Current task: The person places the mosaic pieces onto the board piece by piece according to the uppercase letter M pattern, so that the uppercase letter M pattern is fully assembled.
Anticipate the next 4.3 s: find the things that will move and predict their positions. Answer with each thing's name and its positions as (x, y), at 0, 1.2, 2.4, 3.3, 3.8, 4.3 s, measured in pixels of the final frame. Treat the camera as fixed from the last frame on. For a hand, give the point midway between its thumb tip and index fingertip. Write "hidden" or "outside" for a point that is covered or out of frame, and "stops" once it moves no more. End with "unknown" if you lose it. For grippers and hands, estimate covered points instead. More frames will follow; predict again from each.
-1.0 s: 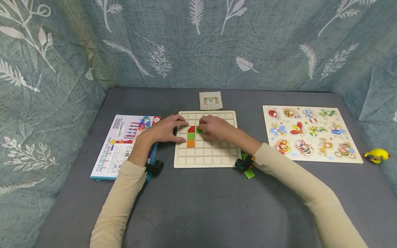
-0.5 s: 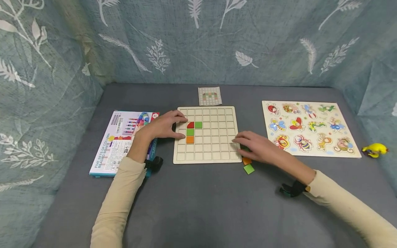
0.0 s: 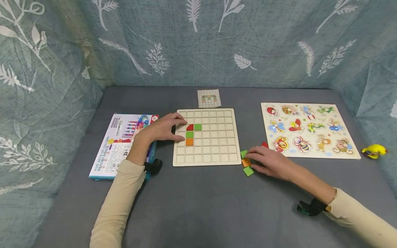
orange square tile: (246, 163) (246, 163) (250, 159) (232, 141) (225, 136) (209, 129)
right hand: (239, 162) (240, 164) (240, 159) (224, 144) (216, 138) (202, 131)

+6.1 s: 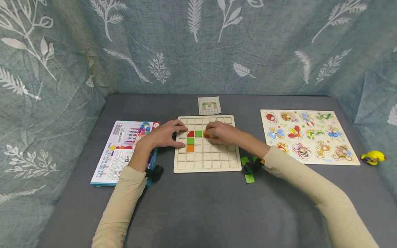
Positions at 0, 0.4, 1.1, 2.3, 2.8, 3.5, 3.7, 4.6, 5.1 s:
right hand: (199, 138) (218, 154) (242, 160) (245, 158) (247, 157) (247, 159) (247, 159) (245, 160) (247, 163)

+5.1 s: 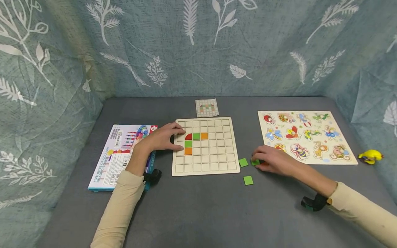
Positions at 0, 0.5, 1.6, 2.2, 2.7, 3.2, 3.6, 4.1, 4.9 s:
green square tile: (255, 162) (255, 161) (255, 161) (255, 153) (252, 147) (245, 139) (238, 135) (224, 133) (214, 134)
right hand: (245, 164) (243, 158) (243, 161) (243, 156) (240, 148) (235, 141) (227, 137) (214, 135) (204, 137)

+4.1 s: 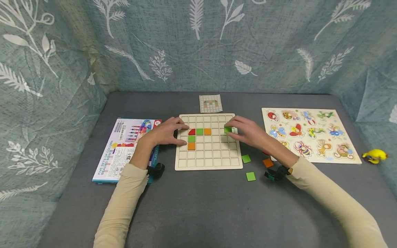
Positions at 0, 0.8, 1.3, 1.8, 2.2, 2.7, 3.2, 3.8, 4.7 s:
green square tile: (228, 130) (218, 130) stops
right hand: (218, 132) (207, 133) (205, 133) (207, 135) (206, 133) (206, 134) (231, 138) (256, 152) (254, 154)

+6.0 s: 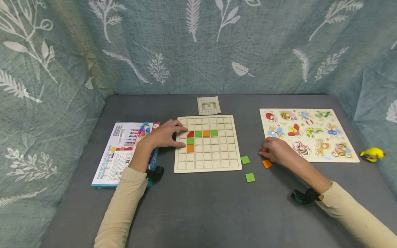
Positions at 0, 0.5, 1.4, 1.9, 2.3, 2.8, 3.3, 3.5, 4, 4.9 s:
red quarter-circle tile: (262, 149) (262, 149) (242, 137) (221, 132) (221, 132) hidden hidden hidden hidden (222, 133)
right hand: (252, 154) (253, 154) (232, 140) (211, 136) (210, 135) (210, 136) (210, 136) (210, 136) (211, 137) (236, 159)

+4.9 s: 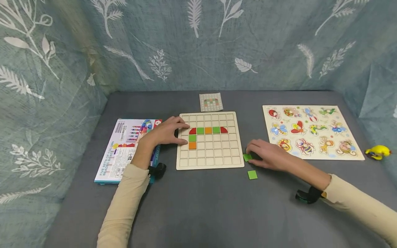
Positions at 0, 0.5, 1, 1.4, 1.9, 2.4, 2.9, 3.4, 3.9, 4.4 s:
green square tile: (247, 157) (247, 157) (247, 158) (247, 158) (247, 158) (247, 158) (246, 154) (238, 148) (227, 138) (224, 137)
right hand: (238, 157) (243, 162) (243, 163) (243, 163) (242, 163) (242, 162) (240, 156) (229, 150) (221, 142) (217, 139)

